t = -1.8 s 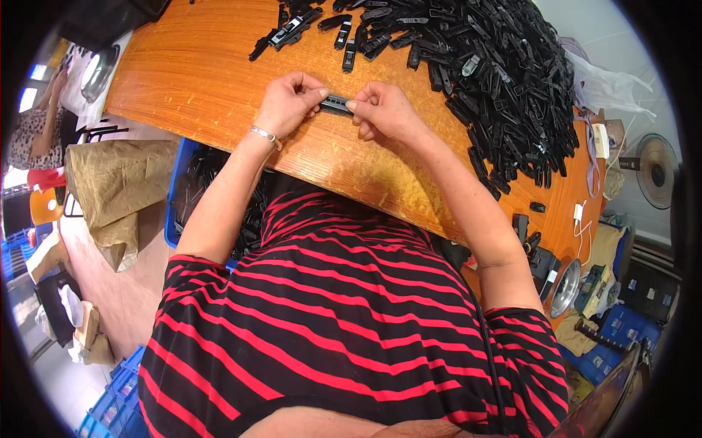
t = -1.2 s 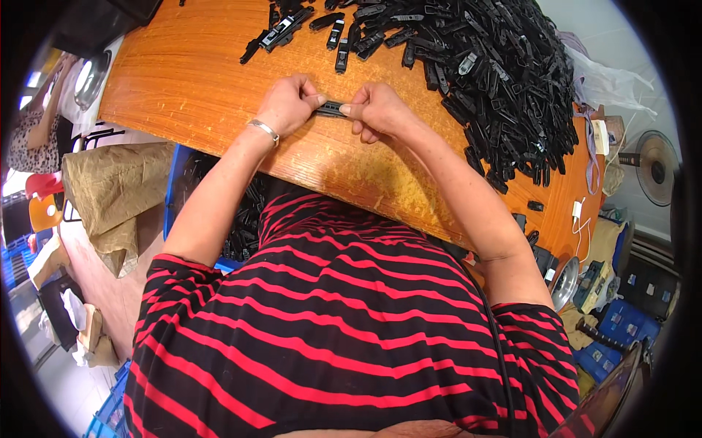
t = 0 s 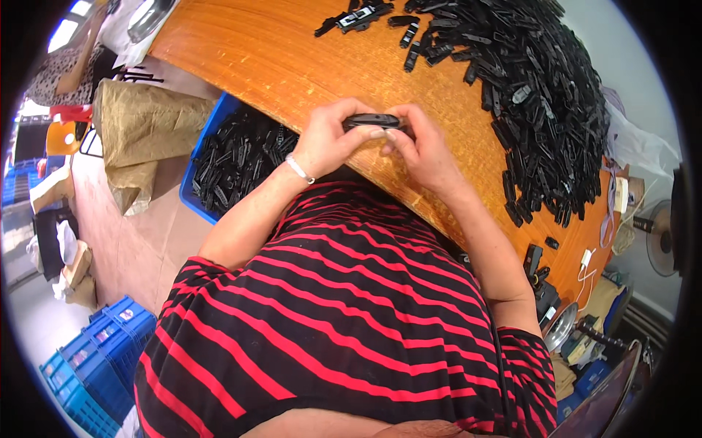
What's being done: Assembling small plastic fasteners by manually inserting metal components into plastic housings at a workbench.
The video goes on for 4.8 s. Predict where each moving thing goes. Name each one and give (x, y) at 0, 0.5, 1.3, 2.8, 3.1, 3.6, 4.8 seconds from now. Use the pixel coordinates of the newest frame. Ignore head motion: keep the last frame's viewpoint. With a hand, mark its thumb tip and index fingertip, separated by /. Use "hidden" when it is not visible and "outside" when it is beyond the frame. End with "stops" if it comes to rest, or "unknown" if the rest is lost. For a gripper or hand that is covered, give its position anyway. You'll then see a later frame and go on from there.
black plastic fastener housing: (371, 123) (300, 136) hidden hidden hidden hidden hidden
black and metal fastener insert: (371, 117) (301, 130) hidden hidden hidden hidden hidden
black plastic fastener housing: hidden hidden hidden (429, 122) (410, 105) (370, 108) hidden
black and metal fastener insert: (356, 16) (356, 16) (366, 15) (363, 47) (357, 53) (357, 62) (380, 97)
left hand: (379, 132)/(371, 121) (301, 139)/(297, 130) (360, 35)/(349, 2) (350, 62)/(352, 37) (345, 63)/(344, 49) (347, 70)/(346, 63) (378, 81)/(372, 62)
right hand: (391, 128)/(389, 120) (379, 156)/(380, 129) (499, 175)/(515, 159) (434, 100)/(435, 93) (418, 113)/(418, 108) (377, 119)/(379, 108) (391, 107)/(386, 95)

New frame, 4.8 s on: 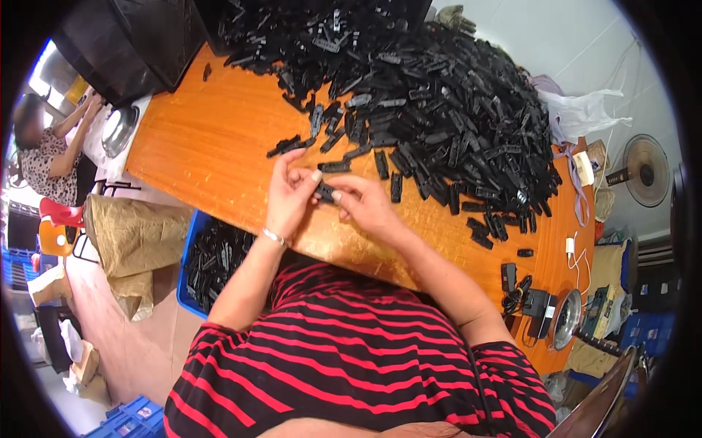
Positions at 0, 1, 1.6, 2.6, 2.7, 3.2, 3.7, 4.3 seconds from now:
black and metal fastener insert: (322, 191) (325, 191) (326, 190) (245, 271) hidden hidden hidden hidden
black plastic fastener housing: (335, 166) (335, 166) (335, 166) (335, 166) (331, 168) (315, 197) stops
black and metal fastener insert: (283, 146) (283, 146) (283, 146) (283, 146) (283, 146) (295, 136) (313, 184) (315, 195)
left hand: (319, 175)/(310, 158) (318, 179)/(308, 184) (321, 177)/(309, 181) (238, 225)/(229, 228) (239, 202)/(232, 203) (298, 151)/(292, 144) (306, 170)/(306, 173) (309, 187)/(302, 189)
right hand: (336, 194)/(329, 184) (332, 192)/(341, 194) (332, 193)/(345, 189) (323, 203)/(328, 196) (335, 179)/(339, 170) (323, 202)/(325, 187) (328, 181)/(331, 177) (324, 193)/(333, 194)

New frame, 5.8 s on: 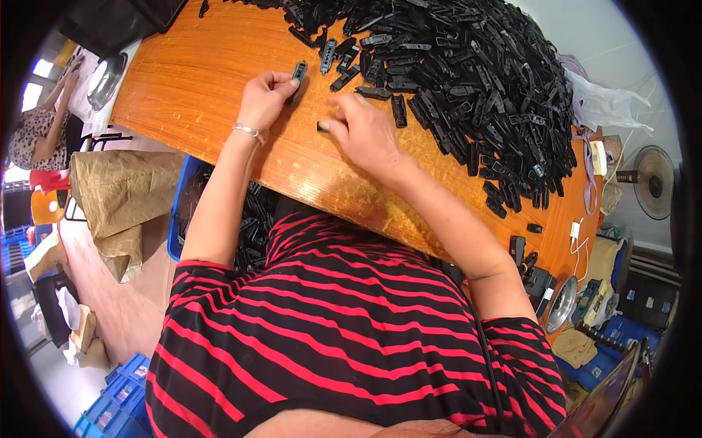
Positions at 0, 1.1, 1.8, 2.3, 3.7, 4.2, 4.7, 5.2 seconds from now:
black plastic fastener housing: (325, 126) (340, 128) (309, 150) hidden hidden hidden hidden hidden
black and metal fastener insert: (296, 81) (345, 127) (331, 147) hidden hidden hidden hidden hidden
black plastic fastener housing: (399, 111) (399, 111) (399, 111) (393, 107) (340, 136) (339, 137) (273, 173) hidden
black and metal fastener insert: (344, 78) (344, 78) (344, 78) (344, 78) (343, 128) (340, 132) (273, 169) hidden
black plastic fastener housing: (373, 93) (373, 93) (373, 93) (373, 93) (373, 93) (373, 93) (373, 93) (352, 117)
left hand: (297, 82)/(293, 80) (325, 110)/(319, 113) (292, 140)/(280, 144) (311, 90)/(306, 82) (336, 111)/(328, 110) (334, 120)/(321, 119) (260, 156)/(253, 148) (326, 65)/(310, 64)
right hand: (327, 124)/(335, 106) (347, 116)/(354, 120) (341, 139)/(355, 141) (389, 117)/(402, 109) (351, 130)/(359, 134) (347, 132)/(362, 137) (343, 148)/(358, 145) (356, 125)/(362, 113)

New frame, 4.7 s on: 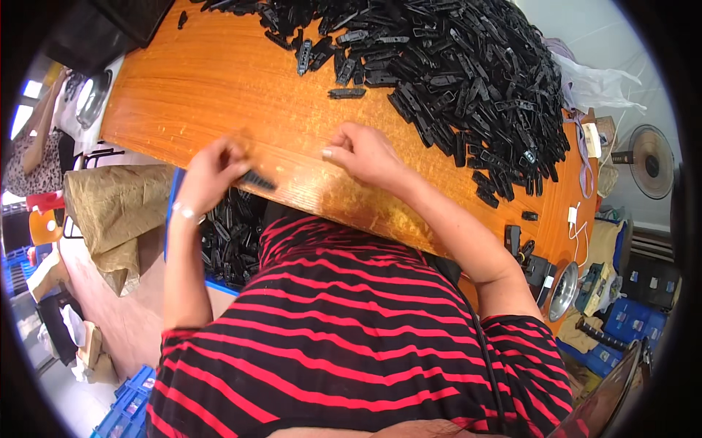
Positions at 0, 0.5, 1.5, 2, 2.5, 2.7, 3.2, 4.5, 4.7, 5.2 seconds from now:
black plastic fastener housing: (347, 93) (333, 118) (319, 128) (319, 128) (320, 130) (320, 128) hidden hidden hidden hidden
black and metal fastener insert: (304, 57) (301, 57) (319, 120) (319, 121) (320, 125) (320, 122) hidden hidden hidden hidden
black plastic fastener housing: hidden hidden hidden hidden (400, 109) (400, 109) (397, 104) (317, 122) stops
black and metal fastener insert: hidden (343, 77) (343, 77) (343, 77) (343, 77) (343, 77) (343, 77) (315, 86) (316, 111) (315, 115)
left hand: (244, 165)/(237, 157) (303, 69)/(288, 69) (306, 111)/(303, 114) (308, 112)/(302, 115) (311, 118)/(299, 118) (309, 117)/(297, 118) (190, 177)/(185, 175) (309, 93)/(309, 83) (306, 95)/(306, 87) (309, 103)/(302, 105)
right hand: (325, 151)/(341, 146) (338, 126)/(343, 114) (333, 111)/(340, 113) (332, 119)/(340, 123) (333, 123)/(347, 123) (331, 123)/(344, 123) (400, 115)/(407, 108) (328, 94)/(327, 103) (324, 114)/(333, 119) (322, 119)/(337, 123)

